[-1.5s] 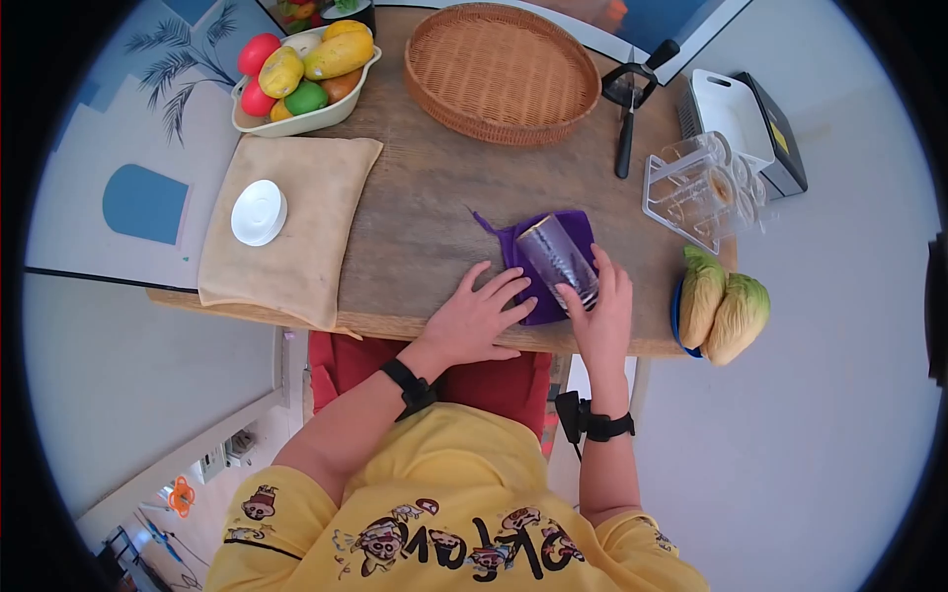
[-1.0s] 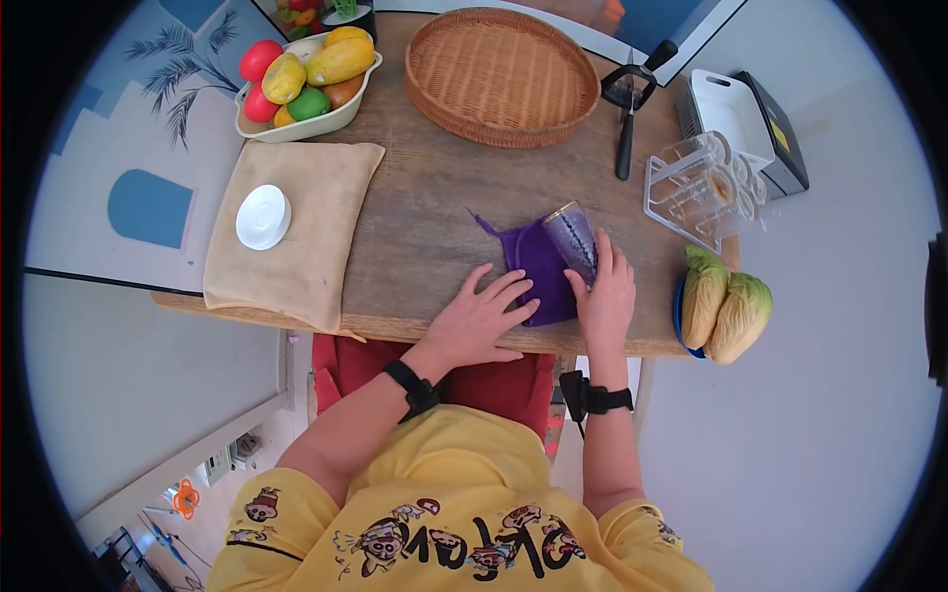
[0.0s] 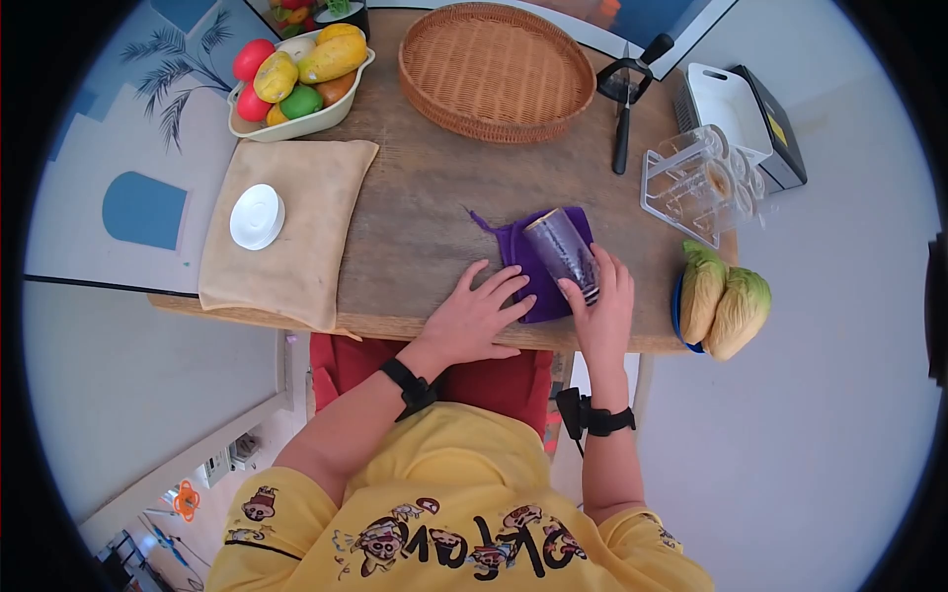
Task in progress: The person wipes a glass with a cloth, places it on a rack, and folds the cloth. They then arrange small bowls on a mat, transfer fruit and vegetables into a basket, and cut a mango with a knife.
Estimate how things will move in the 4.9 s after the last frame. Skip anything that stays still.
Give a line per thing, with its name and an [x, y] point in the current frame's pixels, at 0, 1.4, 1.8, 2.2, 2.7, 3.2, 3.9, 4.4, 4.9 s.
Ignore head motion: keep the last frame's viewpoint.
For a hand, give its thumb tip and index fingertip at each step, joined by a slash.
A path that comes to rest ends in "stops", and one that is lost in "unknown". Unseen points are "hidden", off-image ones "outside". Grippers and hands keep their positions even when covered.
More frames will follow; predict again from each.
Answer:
clear drinking glass with gold rim: [563, 255] [561, 242] [539, 259] [573, 240] [578, 259] [575, 245] [825, 235] [774, 217] [727, 211]
right hand: [562, 282]/[597, 242] [555, 272]/[590, 227] [535, 287]/[569, 244] [564, 267]/[606, 223] [549, 278]/[595, 247] [552, 274]/[605, 235] [821, 273]/[848, 237] [810, 231]/[798, 200] [760, 235]/[755, 199]

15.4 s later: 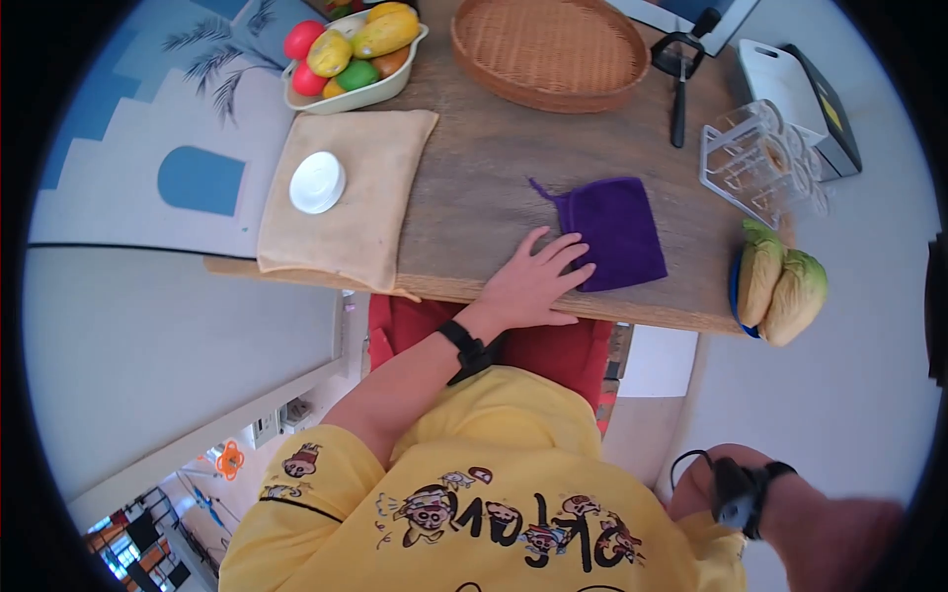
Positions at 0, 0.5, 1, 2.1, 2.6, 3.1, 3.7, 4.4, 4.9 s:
purple cloth: [612, 234] [619, 230] [608, 235] [520, 200] [595, 211] [684, 244] stops
small white bowl: [317, 182] [317, 182] [317, 182] [317, 182] [317, 182] [317, 182] [317, 182] [318, 179] [410, 159]
left hand: [576, 319]/[590, 265] [575, 322]/[593, 267] [568, 319]/[579, 272] [484, 296]/[487, 244] [514, 301]/[530, 256] [508, 299]/[528, 256] [331, 211]/[296, 147] [331, 211]/[330, 152] [414, 193]/[423, 131]

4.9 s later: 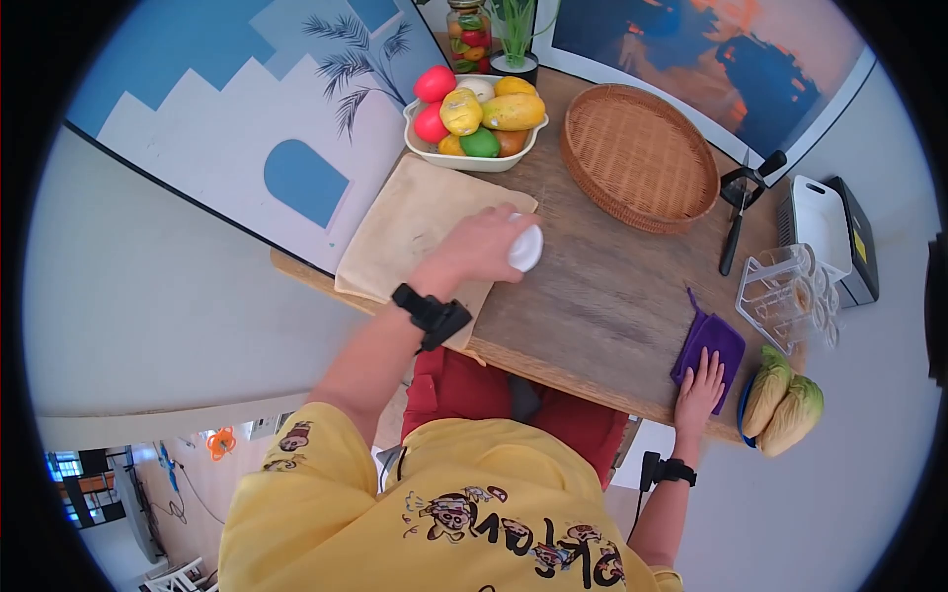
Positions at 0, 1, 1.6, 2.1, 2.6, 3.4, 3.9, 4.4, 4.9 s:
small white bowl: [517, 243] [581, 250] [503, 213] [427, 196] stops
small white bowl: hidden hidden [574, 248] [574, 248] [576, 250] [473, 210] stops
small white bowl: hidden hidden hidden hidden hidden [573, 249] [573, 249] [576, 249] [447, 243]
left hand: [512, 272]/[533, 221] [574, 279]/[597, 228] [504, 240]/[514, 190] [437, 221]/[438, 179] [565, 272]/[575, 220] [484, 233]/[468, 189] [558, 256]/[557, 202] [578, 277]/[582, 229] [461, 270]/[445, 218]

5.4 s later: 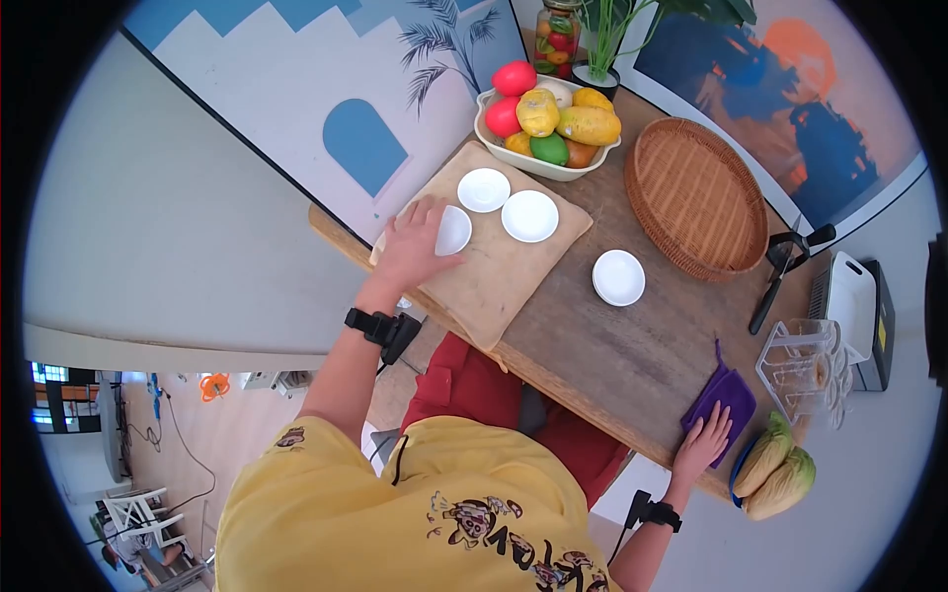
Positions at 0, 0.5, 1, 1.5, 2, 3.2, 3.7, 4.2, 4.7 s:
small white bowl: [483, 189] [483, 189] [483, 189] [483, 189] [483, 189] [486, 189] [572, 322] stops
small white bowl: [618, 277] [618, 277] [621, 277] [516, 260] [488, 264] stops
left hand: [456, 252]/[446, 199] [608, 307]/[630, 253] [612, 307]/[631, 249] [516, 298]/[518, 229] [483, 254]/[478, 201] [487, 222]/[485, 159] [556, 350]/[591, 298] [615, 307]/[640, 259] [620, 306]/[647, 251]

